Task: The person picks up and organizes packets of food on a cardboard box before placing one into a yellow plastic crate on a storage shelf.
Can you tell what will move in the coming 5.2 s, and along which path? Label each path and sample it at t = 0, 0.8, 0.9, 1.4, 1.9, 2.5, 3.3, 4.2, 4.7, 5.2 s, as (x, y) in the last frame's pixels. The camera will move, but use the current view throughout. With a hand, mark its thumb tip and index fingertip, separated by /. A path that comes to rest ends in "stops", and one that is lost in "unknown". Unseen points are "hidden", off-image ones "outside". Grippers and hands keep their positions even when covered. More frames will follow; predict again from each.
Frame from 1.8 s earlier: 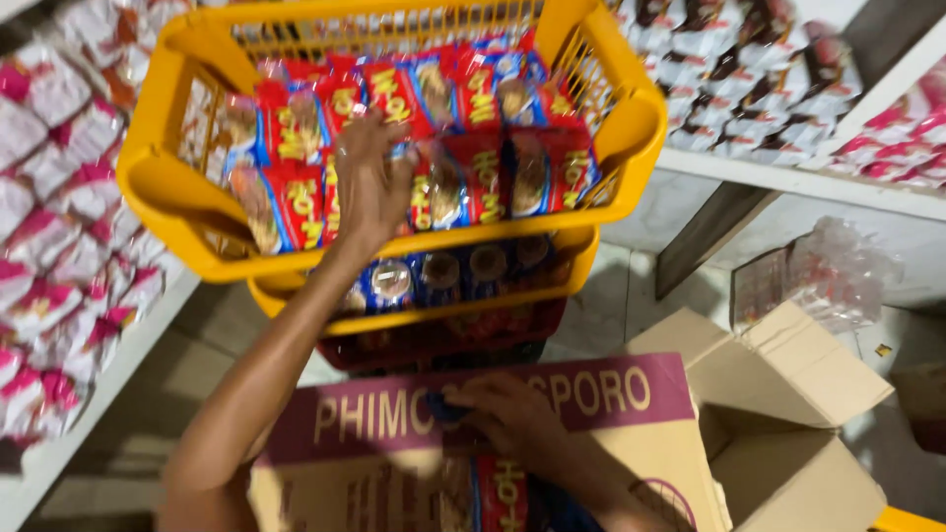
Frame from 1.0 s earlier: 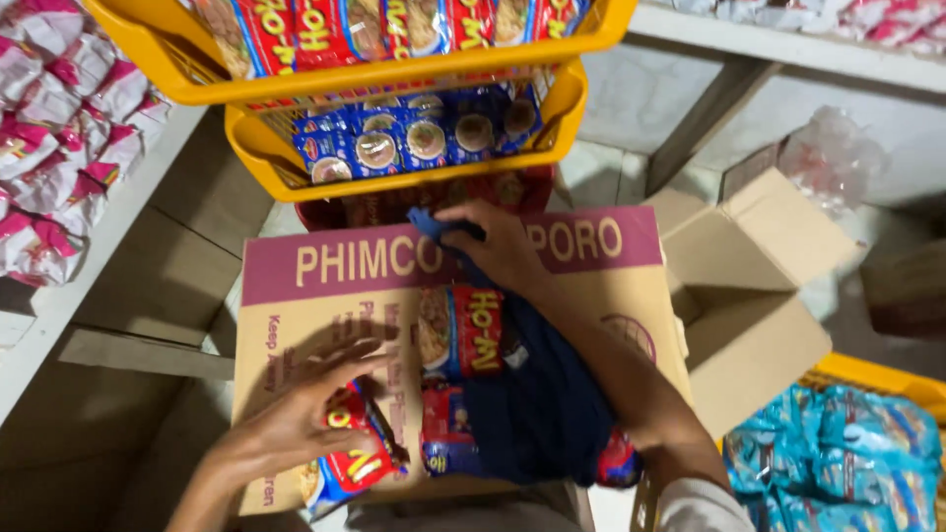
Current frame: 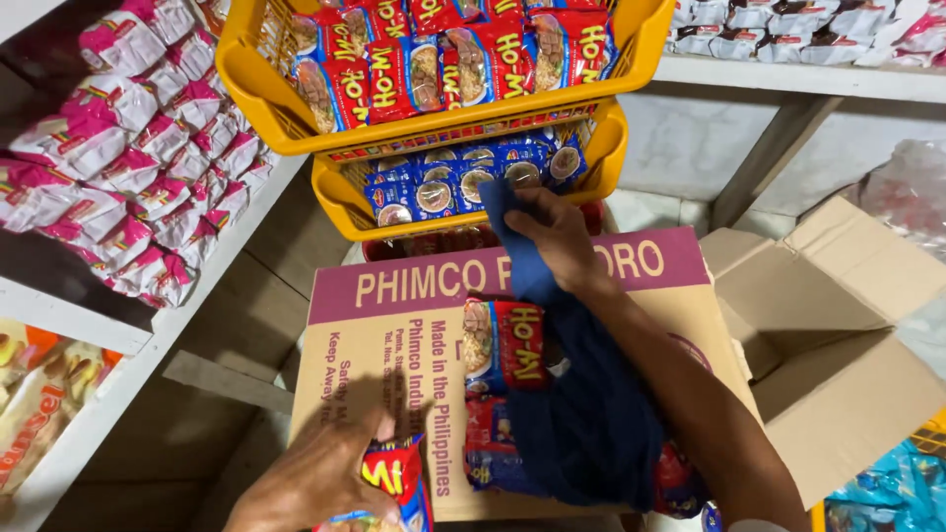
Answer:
red and blue Ho-Mi noodle packet: (377, 495) (455, 314) (451, 323) (457, 338) (476, 328) (460, 317) (457, 339) (449, 310) (445, 319) (438, 310)
dark blue cloth: (579, 384) (626, 429) (628, 430) (605, 449) (604, 416) (560, 416) (576, 460) (578, 479) (583, 475) (588, 444)
left hand: (394, 515)/(387, 444) (466, 319)/(432, 295) (465, 328)/(430, 304) (456, 349)/(437, 309) (466, 324)/(464, 295) (424, 298)/(447, 299) (394, 308)/(451, 274) (389, 302)/(443, 296) (377, 297)/(443, 282) (358, 285)/(418, 260)
right hand: (513, 221)/(508, 198) (522, 278)/(526, 264) (516, 300)/(521, 277) (506, 313)/(501, 308) (505, 298)/(508, 283) (485, 287)/(482, 264) (441, 350)/(423, 327) (450, 369)/(406, 348) (443, 355)/(419, 337) (455, 313)/(467, 281)

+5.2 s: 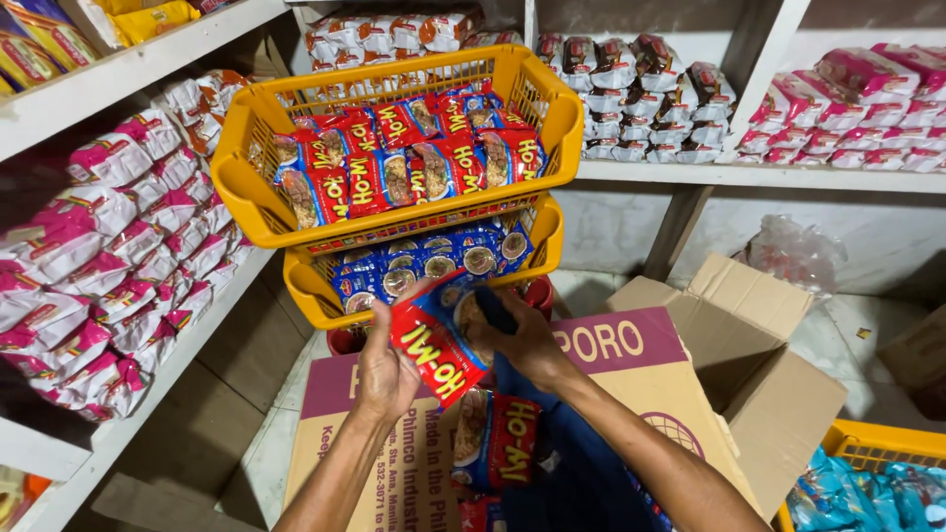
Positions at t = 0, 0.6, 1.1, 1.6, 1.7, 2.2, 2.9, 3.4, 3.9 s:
red and blue Ho-Mi noodle packet: (442, 337) (442, 311) (428, 313) (433, 319) (442, 324) (434, 323) (415, 309) (415, 307) (440, 321)
left hand: (371, 298)/(425, 283) (438, 324)/(435, 309) (398, 310)/(416, 306) (412, 310)/(434, 303) (419, 315)/(440, 311) (416, 319)/(428, 315) (405, 315)/(409, 311) (409, 317)/(411, 308) (409, 323)/(403, 297)
right hand: (455, 329)/(468, 303) (495, 301)/(499, 281) (453, 353)/(453, 301) (457, 347)/(433, 329) (471, 322)/(454, 302) (450, 325)/(461, 344) (482, 321)/(462, 303) (471, 319)/(463, 295) (475, 329)/(473, 291)

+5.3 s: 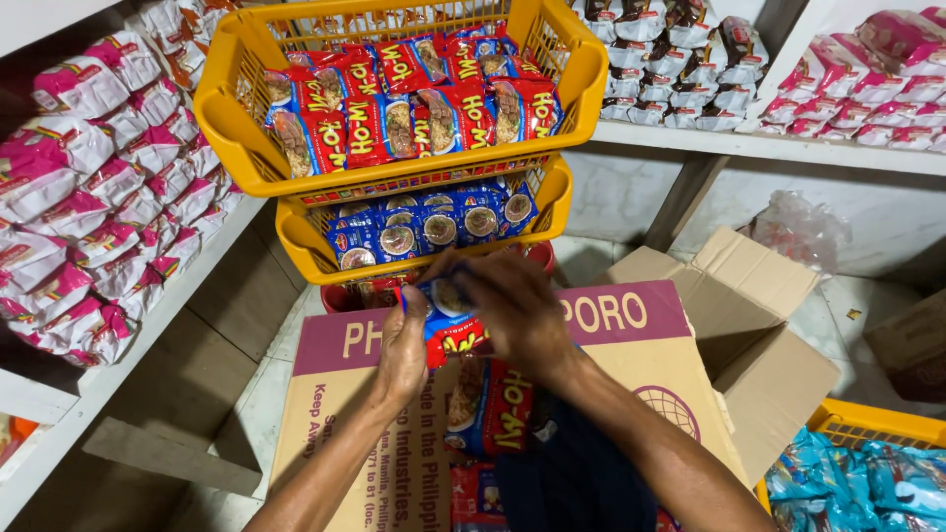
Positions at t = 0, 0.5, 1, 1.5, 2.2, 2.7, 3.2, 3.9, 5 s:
red and blue Ho-Mi noodle packet: (448, 318) (457, 334) (449, 303) (447, 298) (446, 292) (450, 321) (456, 332) (459, 321) (464, 318)
dark blue cloth: (569, 458) (575, 462) (575, 461) (574, 430) (582, 443) (571, 436) (582, 450) (578, 448) (576, 458)
left hand: (401, 290)/(456, 298) (427, 287)/(483, 296) (396, 292)/(441, 304) (357, 267)/(411, 247) (440, 290)/(425, 245) (425, 286)/(430, 304) (421, 296)/(443, 326) (409, 292)/(454, 265) (399, 277)/(467, 274)
right hand: (472, 297)/(459, 278) (461, 304)/(448, 292) (440, 332)/(422, 322) (515, 267)/(513, 250) (502, 284)/(492, 279) (494, 285)/(500, 261) (485, 297)/(476, 281) (494, 281)/(476, 265) (442, 332)/(418, 323)

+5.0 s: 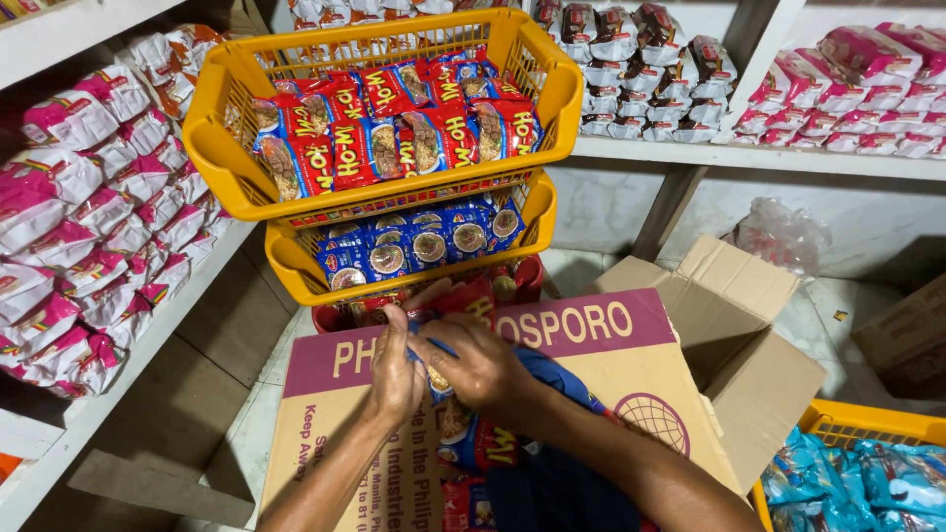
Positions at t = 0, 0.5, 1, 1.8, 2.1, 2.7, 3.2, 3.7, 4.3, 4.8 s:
red and blue Ho-Mi noodle packet: (448, 332) (447, 355) (447, 352) (456, 338) (458, 334) (457, 340) stops
dark blue cloth: (559, 465) (560, 469) (565, 466) (562, 442) (564, 442) (563, 459) stops
left hand: (383, 294)/(450, 290) (398, 301)/(459, 289) (386, 287)/(443, 324) (431, 312)/(442, 291) (413, 306)/(431, 313) (420, 307)/(440, 319) (424, 313)/(437, 322) (423, 312)/(435, 326) (416, 305)/(429, 318) (451, 329)/(457, 330)
right hand: (426, 347)/(403, 338) (435, 337)/(409, 326) (475, 306)/(451, 292) (482, 293)/(481, 278) (494, 286)/(484, 274) (483, 294)/(467, 286) (479, 298)/(460, 295) (469, 307)/(463, 292) (477, 297)/(474, 283) (477, 303)/(477, 286)

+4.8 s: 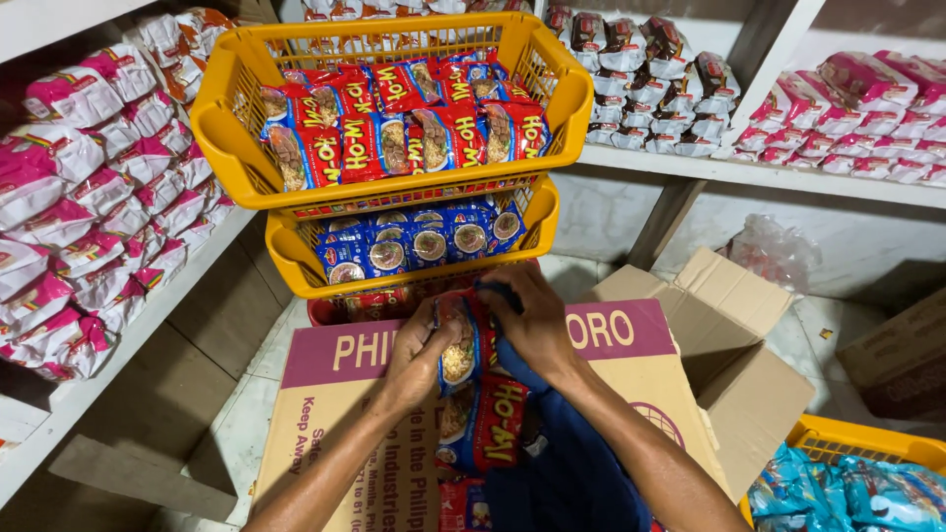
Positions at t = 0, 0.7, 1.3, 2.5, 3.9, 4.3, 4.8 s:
red and blue Ho-Mi noodle packet: (461, 338) (432, 319) (430, 319) (432, 309) (433, 316) stops
left hand: (459, 322)/(464, 323) (380, 294)/(404, 290) (371, 292)/(386, 286) (388, 280)/(429, 275) (396, 294)/(425, 287) (440, 315)/(439, 289) (445, 325)/(437, 275)
right hand: (483, 297)/(484, 280) (460, 320)/(453, 307) (452, 324)/(465, 283) (480, 288)/(491, 271) (482, 295)/(470, 271) (489, 295)/(467, 276) (476, 299)/(460, 284)

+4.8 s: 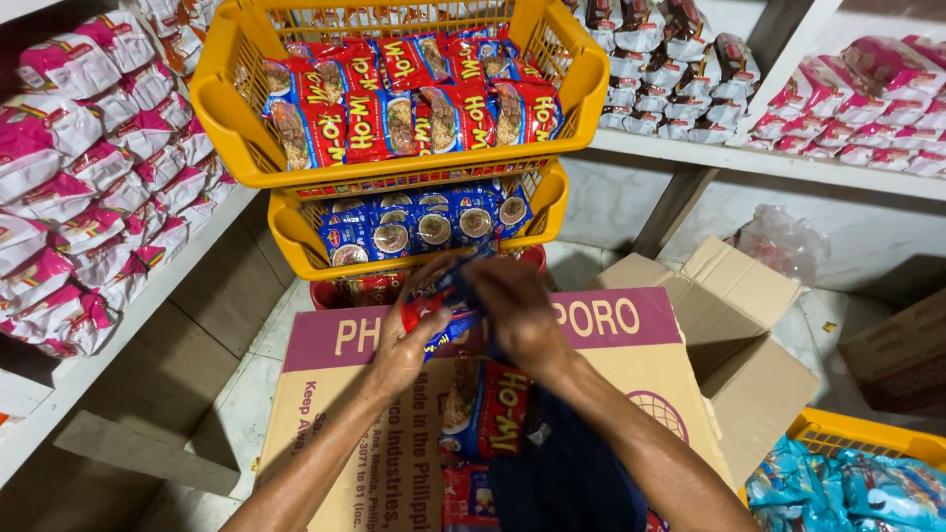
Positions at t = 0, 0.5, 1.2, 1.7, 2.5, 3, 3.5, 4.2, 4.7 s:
left hand: (450, 314)/(443, 262) (447, 318)/(440, 271) (457, 333)/(461, 269) (457, 330)/(460, 298) (463, 313)/(451, 280) (461, 312)/(445, 277) (453, 308)/(440, 275) (465, 320)/(456, 286) (464, 322)/(455, 294)
right hand: (483, 288)/(467, 272) (469, 294)/(443, 276) (495, 282)/(495, 264) (445, 331)/(427, 324) (496, 288)/(474, 267) (507, 272)/(482, 258) (508, 276)/(478, 259) (487, 294)/(458, 282) (491, 287)/(466, 273)

